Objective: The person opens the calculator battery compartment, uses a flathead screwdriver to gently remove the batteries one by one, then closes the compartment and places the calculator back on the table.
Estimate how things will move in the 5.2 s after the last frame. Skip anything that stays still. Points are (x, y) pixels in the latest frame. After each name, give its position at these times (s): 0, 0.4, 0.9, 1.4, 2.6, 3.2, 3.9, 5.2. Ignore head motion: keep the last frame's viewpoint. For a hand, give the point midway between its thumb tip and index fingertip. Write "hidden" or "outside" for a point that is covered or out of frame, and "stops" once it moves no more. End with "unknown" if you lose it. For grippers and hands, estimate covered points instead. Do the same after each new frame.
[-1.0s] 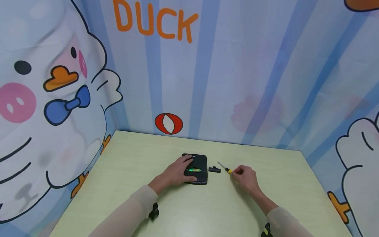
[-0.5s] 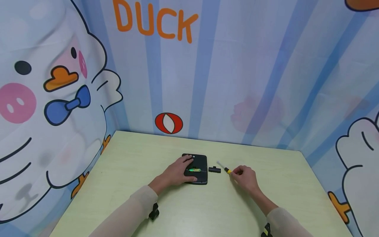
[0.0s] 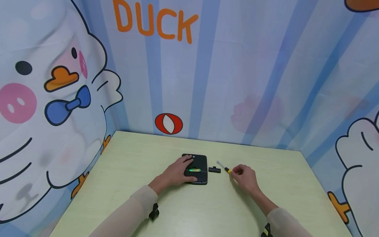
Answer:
right hand: (229, 169) (228, 167) (224, 165) (218, 165) (210, 165) (206, 165) (200, 166) (198, 167)

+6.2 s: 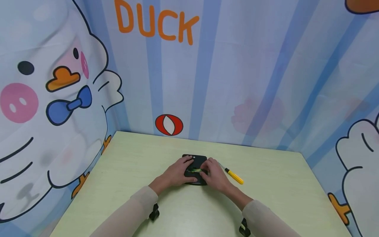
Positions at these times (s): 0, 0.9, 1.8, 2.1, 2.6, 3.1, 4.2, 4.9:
green battery: (197, 170) (202, 169) (208, 169) (209, 170) (212, 172) (214, 175) (215, 178) (215, 179)
right hand: (199, 167) (203, 163) (206, 161) (207, 162) (209, 164) (212, 166) stops

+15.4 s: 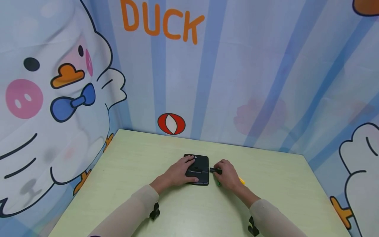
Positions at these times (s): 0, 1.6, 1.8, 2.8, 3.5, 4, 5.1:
black battery cover: (216, 170) (216, 169) (215, 169) (216, 167) (215, 167) (213, 167) (208, 168)
right hand: (211, 166) (212, 165) (211, 166) (211, 165) (210, 164) (208, 164) (203, 165)

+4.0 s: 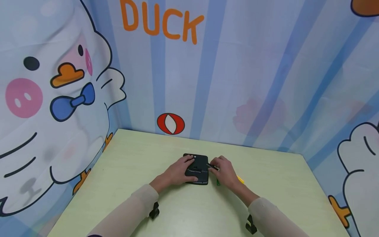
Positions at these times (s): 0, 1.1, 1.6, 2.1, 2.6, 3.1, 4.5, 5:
black battery cover: (213, 167) (208, 168) (206, 169) (205, 170) (203, 170) (200, 170) (196, 170) (195, 171)
right hand: (207, 164) (202, 164) (202, 165) (200, 166) (199, 166) (196, 166) (192, 166) (192, 166)

